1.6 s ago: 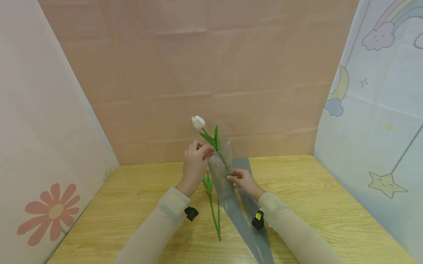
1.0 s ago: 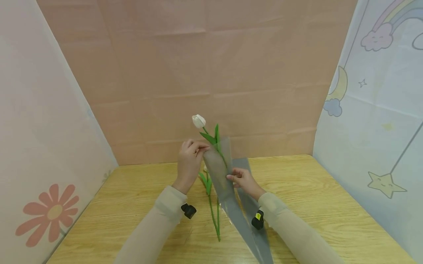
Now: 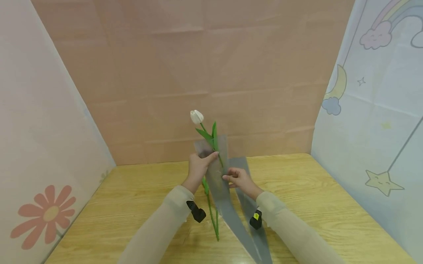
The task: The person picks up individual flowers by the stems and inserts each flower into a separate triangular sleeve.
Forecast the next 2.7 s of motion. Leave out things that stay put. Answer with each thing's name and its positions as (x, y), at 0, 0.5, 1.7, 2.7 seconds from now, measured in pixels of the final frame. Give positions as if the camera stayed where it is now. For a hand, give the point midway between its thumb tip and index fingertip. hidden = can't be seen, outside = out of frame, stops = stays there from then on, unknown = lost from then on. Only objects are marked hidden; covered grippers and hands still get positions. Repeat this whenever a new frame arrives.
white tulip with green stem: (215, 145) (214, 143) (222, 153) hidden
left hand: (218, 153) (217, 154) (226, 162) unknown

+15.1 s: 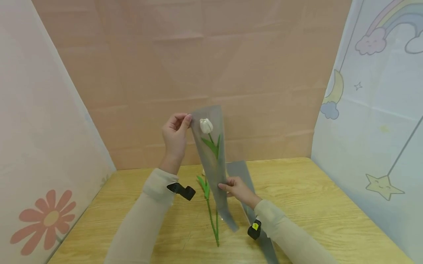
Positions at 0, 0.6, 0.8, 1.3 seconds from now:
left hand: (193, 116) (223, 161) (222, 159) unknown

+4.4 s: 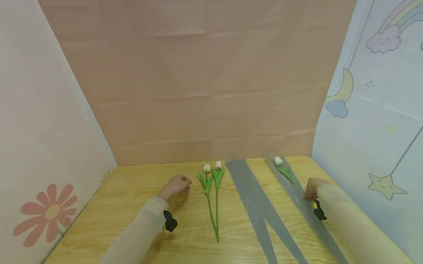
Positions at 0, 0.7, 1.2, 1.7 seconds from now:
gray translucent triangular sleeve: (302, 200) (300, 190) stops
gray translucent triangular sleeve: (263, 203) (263, 203) (261, 192) (226, 173)
left hand: (193, 184) (195, 184) (204, 184) (223, 167)
right hand: (312, 200) (264, 195) (258, 181) (233, 171)

